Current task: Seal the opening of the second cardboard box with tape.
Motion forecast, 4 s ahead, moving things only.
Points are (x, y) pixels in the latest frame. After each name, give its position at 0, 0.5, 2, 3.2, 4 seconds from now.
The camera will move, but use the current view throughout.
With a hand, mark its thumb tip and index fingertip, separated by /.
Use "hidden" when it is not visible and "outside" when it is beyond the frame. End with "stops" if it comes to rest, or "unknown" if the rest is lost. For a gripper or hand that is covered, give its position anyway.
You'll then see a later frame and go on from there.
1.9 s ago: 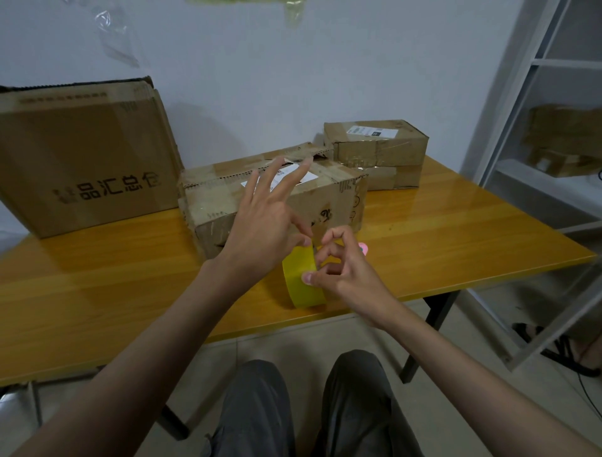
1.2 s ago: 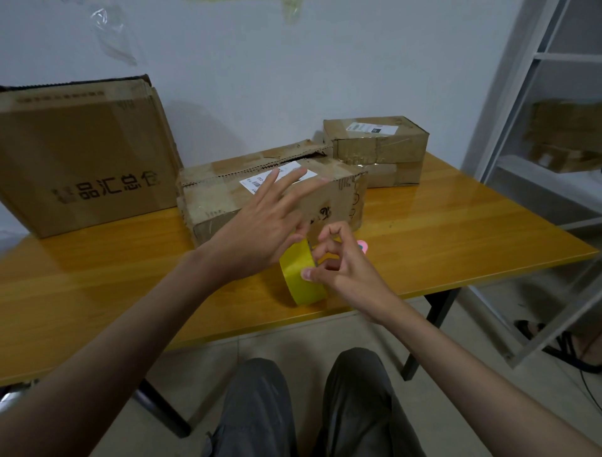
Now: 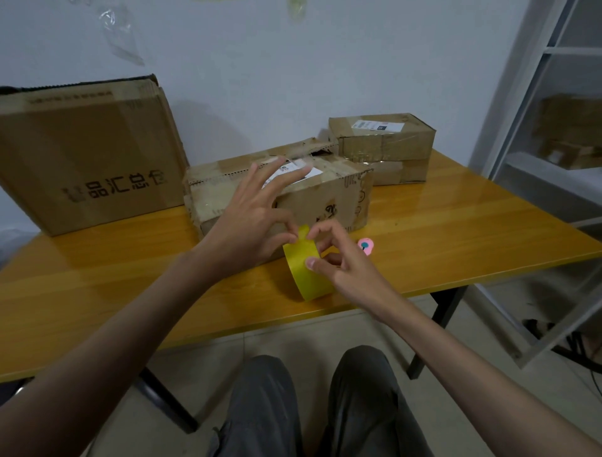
yellow tape roll: (309, 266) (313, 262) (309, 261) (437, 235) (427, 241)
strip of clear tape: hidden hidden hidden (297, 175) (263, 178)
left hand: (299, 239)/(294, 242) (295, 227)/(285, 229) (305, 232)/(288, 207) (298, 171)/(297, 141) (253, 163)/(240, 150)
right hand: (304, 258)/(307, 238) (306, 238)/(315, 225) (301, 262)/(319, 250) (406, 236)/(426, 217) (279, 207)/(278, 198)

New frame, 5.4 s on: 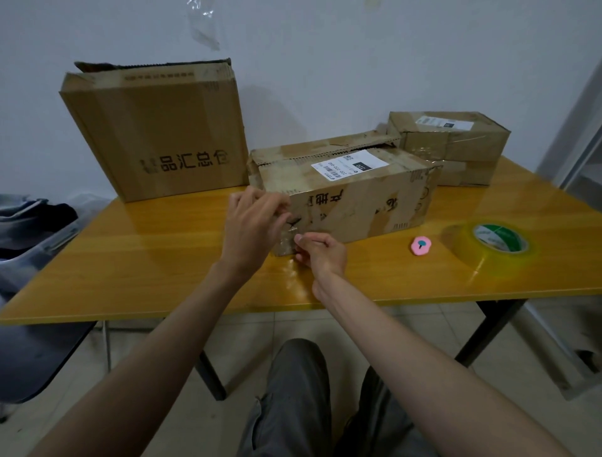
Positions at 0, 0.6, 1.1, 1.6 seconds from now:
left hand: (289, 211)/(284, 204) (287, 210)/(280, 210) (293, 210)/(280, 176) (278, 148)/(274, 152)
right hand: (295, 238)/(301, 238) (291, 236)/(305, 237) (287, 229)/(304, 236) (336, 214)/(355, 213)

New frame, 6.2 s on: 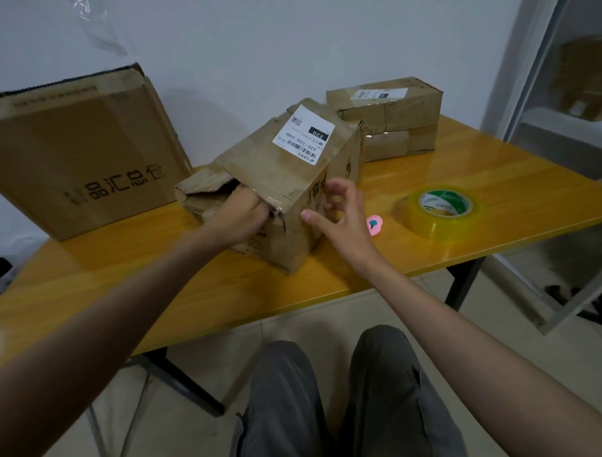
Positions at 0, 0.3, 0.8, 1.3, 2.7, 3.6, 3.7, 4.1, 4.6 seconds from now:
yellow tape roll: (443, 212) (443, 212) (443, 212) (443, 212) (390, 135) (237, 145) (231, 146) (213, 163) (165, 231)
worn cardboard box with white shipping label: (280, 183) (265, 183) (262, 187) (265, 188) (248, 196) (184, 192) stops
left hand: (271, 193)/(276, 206) (213, 165)/(221, 154) (303, 194)/(281, 171) (291, 201)/(279, 168) (250, 215)/(244, 167) (215, 147)/(212, 138) (211, 142)/(207, 137) (166, 92)/(163, 97) (131, 96)/(129, 99)
right hand: (305, 212)/(325, 183) (305, 179)/(304, 162) (301, 177)/(297, 170) (292, 229)/(295, 175) (381, 161)/(391, 146) (263, 185)/(266, 169) (260, 185)/(261, 168) (222, 165)/(235, 171) (182, 208)/(181, 221)

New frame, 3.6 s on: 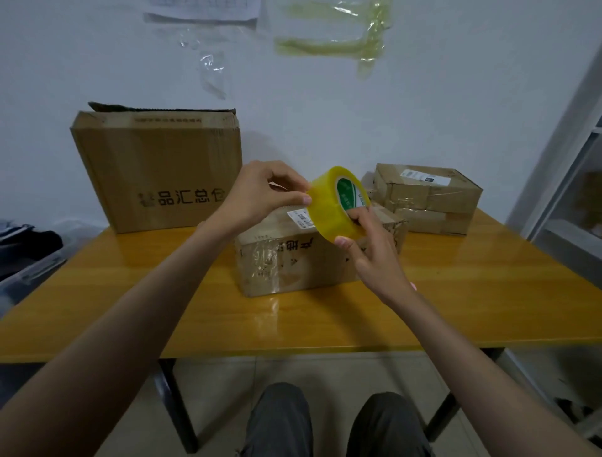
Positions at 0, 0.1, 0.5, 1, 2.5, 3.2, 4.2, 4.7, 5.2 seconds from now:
yellow tape roll: (339, 204) (335, 203) (323, 214) (282, 259) (270, 274) (270, 280) (275, 281) (273, 282) (320, 250)
worn cardboard box with white shipping label: (306, 245) (306, 245) (306, 245) (306, 245) (306, 245) (306, 245) (306, 245) (315, 225) (321, 217)
left hand: (308, 197)/(306, 189) (306, 192)/(302, 188) (286, 149)/(283, 152) (244, 140)/(245, 143) (248, 194)/(252, 189) (255, 222)/(260, 222) (248, 191)/(242, 182) (248, 205)/(253, 208) (247, 203)/(250, 208)
right hand: (337, 235)/(340, 223) (335, 235)/(337, 221) (319, 214)/(322, 220) (281, 241)/(272, 250) (266, 267)/(258, 271) (267, 269)/(260, 275) (287, 263)/(281, 271) (247, 331)/(279, 261) (311, 268)/(320, 238)

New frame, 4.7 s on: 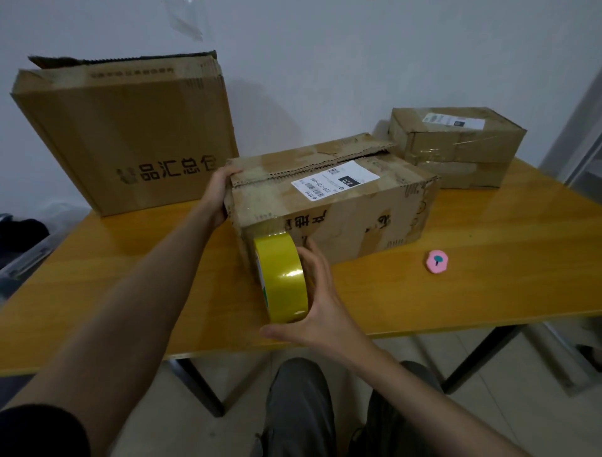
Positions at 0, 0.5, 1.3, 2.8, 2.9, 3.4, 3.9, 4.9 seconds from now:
yellow tape roll: (281, 277) (337, 232) (321, 71) (386, 54) (399, 65) (407, 66) (413, 113) (405, 144)
worn cardboard box with white shipping label: (331, 201) (331, 191) (321, 179) (315, 165) (320, 163) (319, 163) (324, 161) (322, 174)
left hand: (243, 173)/(251, 176) (242, 171)/(246, 176) (277, 229)/(276, 240) (338, 167)/(287, 104) (340, 165)/(290, 102) (341, 168)/(297, 109) (340, 169)/(298, 111) (386, 109)/(330, 108)
right hand: (256, 333)/(287, 244) (328, 255)/(335, 212) (332, 81)/(344, 56) (416, 58)/outside (431, 62)/(422, 4) (443, 54)/(424, 8) (442, 104)/(427, 69) (384, 164)/(387, 159)

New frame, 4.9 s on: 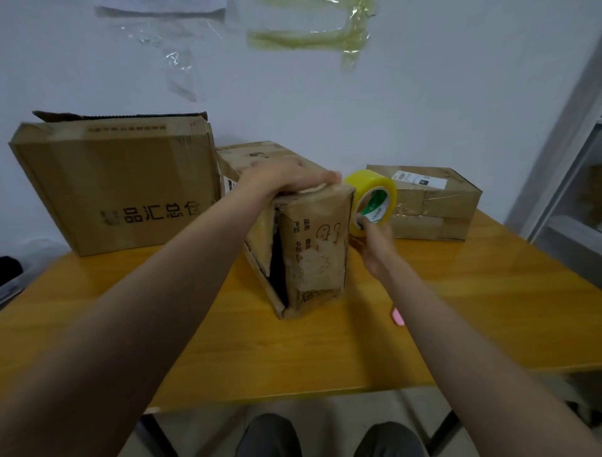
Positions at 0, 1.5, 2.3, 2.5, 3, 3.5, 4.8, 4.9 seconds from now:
yellow tape roll: (371, 201) (279, 221) (385, 210) (383, 210) (380, 211) (360, 218) (393, 236) (395, 238)
worn cardboard box with white shipping label: (290, 229) (298, 265) (300, 255) (301, 256) (302, 253) (295, 254) (283, 257) (284, 258)
left hand: (345, 176)/(302, 168) (242, 254)/(246, 221) (270, 271)/(261, 242) (269, 273)/(257, 238) (358, 273)/(301, 230) (340, 278)/(300, 236) (353, 287)/(304, 229) (353, 288)/(305, 229)
right hand: (352, 219)/(356, 214) (294, 216)/(296, 195) (411, 213)/(392, 180) (410, 210)/(390, 179) (400, 209)/(386, 169) (359, 234)/(370, 218) (405, 233)/(411, 212) (404, 237)/(413, 217)

